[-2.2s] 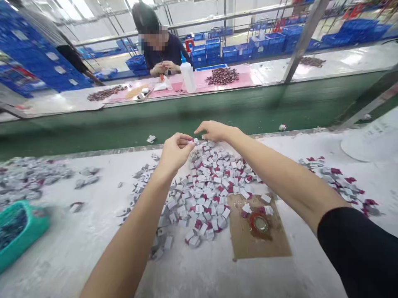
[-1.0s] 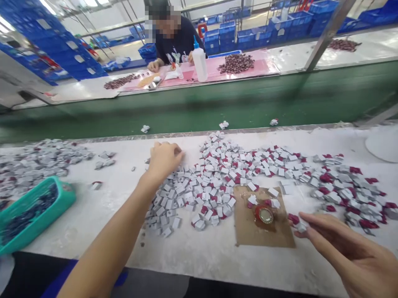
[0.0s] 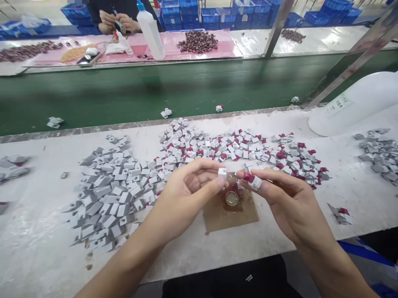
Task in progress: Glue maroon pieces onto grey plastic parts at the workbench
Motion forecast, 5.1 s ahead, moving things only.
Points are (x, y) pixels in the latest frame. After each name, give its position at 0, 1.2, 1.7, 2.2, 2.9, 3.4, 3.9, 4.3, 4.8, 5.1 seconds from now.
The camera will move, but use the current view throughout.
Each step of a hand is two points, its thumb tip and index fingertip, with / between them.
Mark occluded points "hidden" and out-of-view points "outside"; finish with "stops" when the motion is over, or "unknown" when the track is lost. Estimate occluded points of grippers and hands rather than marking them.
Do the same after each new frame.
grey and maroon plastic part: (252, 180) (176, 122) (218, 115) (6, 131) stops
grey and maroon plastic part: (219, 108) (192, 107) (236, 146) (235, 166) (235, 198) (243, 177) (243, 168) (239, 167) (234, 170) (232, 171)
small grey plastic cap: hidden hidden hidden hidden (147, 142) (199, 160) (217, 167) (223, 172) stops
left hand: (229, 177)/(224, 171) (173, 119)/(172, 117) (212, 109)/(206, 108) (132, 140)/(127, 137) (154, 148)/(148, 141) (207, 166)/(200, 161) (228, 169)/(219, 169) (229, 170)/(228, 170) (229, 170)/(222, 169) (230, 171)/(226, 170)
right hand: (256, 181)/(251, 174) (191, 111)/(186, 106) (237, 149)/(235, 148) unknown

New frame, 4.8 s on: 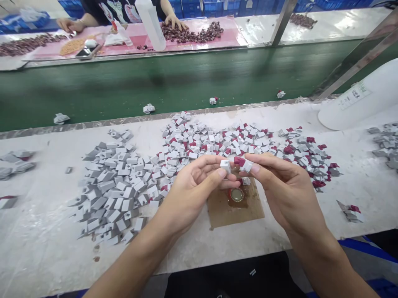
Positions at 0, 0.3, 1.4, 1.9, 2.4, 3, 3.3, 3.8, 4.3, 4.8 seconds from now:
grey and maroon plastic part: (243, 164) (240, 165) (98, 30) (178, 96) (138, 98) stops
grey and maroon plastic part: (213, 101) (213, 101) (175, 97) (217, 143) (274, 206) (247, 207) (235, 207) (250, 200) hidden (113, 97)
small grey plastic cap: hidden hidden hidden hidden hidden (141, 140) (186, 173) (231, 183) (233, 188) hidden
left hand: (237, 165)/(228, 164) (237, 165)/(232, 165) (150, 96)/(148, 93) (186, 108)/(188, 103) (123, 152)/(135, 145) (148, 143)/(143, 139) (192, 179)/(190, 170) (242, 189)/(244, 180) (247, 195)/(252, 189) (170, 130)/(169, 122)
right hand: (248, 166)/(247, 158) (247, 167)/(243, 159) (183, 101)/(173, 100) unknown

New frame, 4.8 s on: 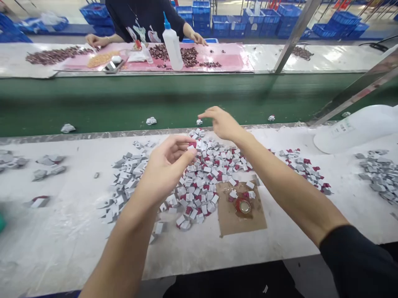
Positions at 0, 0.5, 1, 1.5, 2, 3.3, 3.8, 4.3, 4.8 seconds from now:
grey and maroon plastic part: (192, 147) (214, 139) (225, 147) (212, 131) (184, 116) (118, 121) stops
grey and maroon plastic part: (271, 118) (272, 115) (273, 112) (318, 170) hidden hidden hidden hidden hidden
grey and maroon plastic part: hidden hidden hidden hidden hidden (235, 114) (178, 157) stops
grey and maroon plastic part: hidden hidden hidden hidden hidden hidden (237, 139) (265, 112) (244, 114)
grey and maroon plastic part: hidden hidden hidden hidden hidden (299, 115) (299, 115) (286, 114) (280, 114)
left hand: (200, 152)/(199, 145) (220, 138)/(216, 134) (234, 148)/(230, 143) (214, 133)/(214, 130) (190, 113)/(184, 111) (223, 148)/(225, 148) (228, 139)/(232, 142) (225, 153)/(224, 150) (178, 185)/(173, 176)
right hand: (214, 125)/(199, 123) (252, 98)/(250, 104) (253, 112)/(254, 118) (307, 171)/(308, 176) (293, 171)/(289, 166) (232, 112)/(230, 112) (238, 143)/(231, 138) (257, 111)/(260, 108) (274, 117)/(271, 115)

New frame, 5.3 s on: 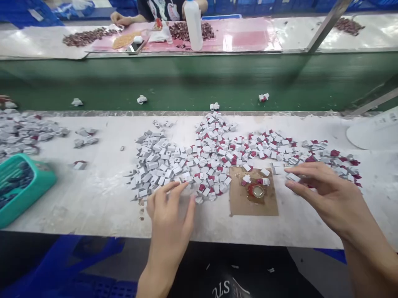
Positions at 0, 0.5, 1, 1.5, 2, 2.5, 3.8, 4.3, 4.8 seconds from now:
grey and maroon plastic part: (292, 176) (288, 213) (289, 214) (283, 206) (274, 206) (293, 205) (270, 96) (249, 93) (249, 93)
grey and maroon plastic part: hidden hidden hidden (352, 132) (352, 132) (352, 132) (294, 104) (293, 176) (286, 182)
small grey plastic cap: hidden hidden hidden (182, 186) (230, 195) (253, 190) hidden hidden hidden
left hand: (189, 196)/(188, 185) (168, 192)/(162, 181) (172, 184)/(167, 182) (188, 186)/(179, 182) (238, 201)/(227, 188) (259, 195)/(257, 187) (256, 103)/(254, 100) (236, 113)/(238, 108) (173, 155)/(177, 154)
right hand: (287, 181)/(286, 173) (290, 216)/(288, 210) (290, 213)/(291, 206) (275, 201)/(274, 193) (272, 199)/(263, 195) (281, 197)/(281, 189) (291, 104)/(286, 101) (291, 183)/(286, 177) unknown

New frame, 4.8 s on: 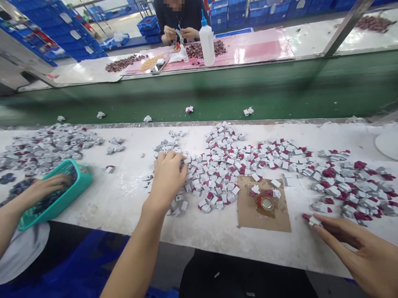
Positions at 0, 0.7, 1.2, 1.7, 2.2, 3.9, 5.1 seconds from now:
grey and maroon plastic part: (298, 196) (280, 208) (294, 210) (296, 212) (299, 199) (233, 126) (233, 126)
grey and maroon plastic part: hidden (359, 128) (359, 128) (359, 128) (359, 128) hidden (298, 216)
small grey plastic cap: hidden (228, 202) (256, 200) (276, 203) (277, 194) hidden hidden
left hand: (185, 162)/(189, 162) (233, 206)/(231, 200) (264, 205)/(261, 201) (287, 211)/(287, 205) (281, 200)/(286, 199) (181, 151)/(183, 148) (193, 158)/(195, 157)

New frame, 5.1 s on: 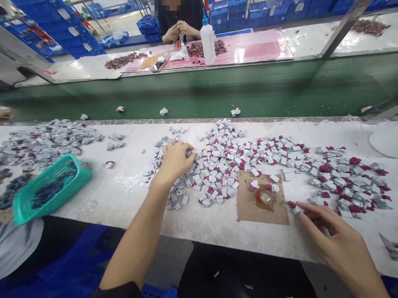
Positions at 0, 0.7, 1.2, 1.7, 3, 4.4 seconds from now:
grey and maroon plastic part: (295, 207) (283, 200) (286, 203) (308, 211) (298, 150) (332, 175)
small grey plastic cap: hidden (237, 202) (232, 209) (267, 205) hidden hidden
left hand: (193, 153)/(195, 153) (233, 207)/(242, 204) (229, 214)/(234, 208) (269, 211)/(270, 205) (270, 154)/(271, 150) (293, 182)/(297, 177)
right hand: (300, 213)/(296, 207) (283, 205)/(275, 199) (286, 206)/(279, 198) (296, 208)/(293, 199) (294, 133)/(288, 124) (297, 180)/(302, 178)

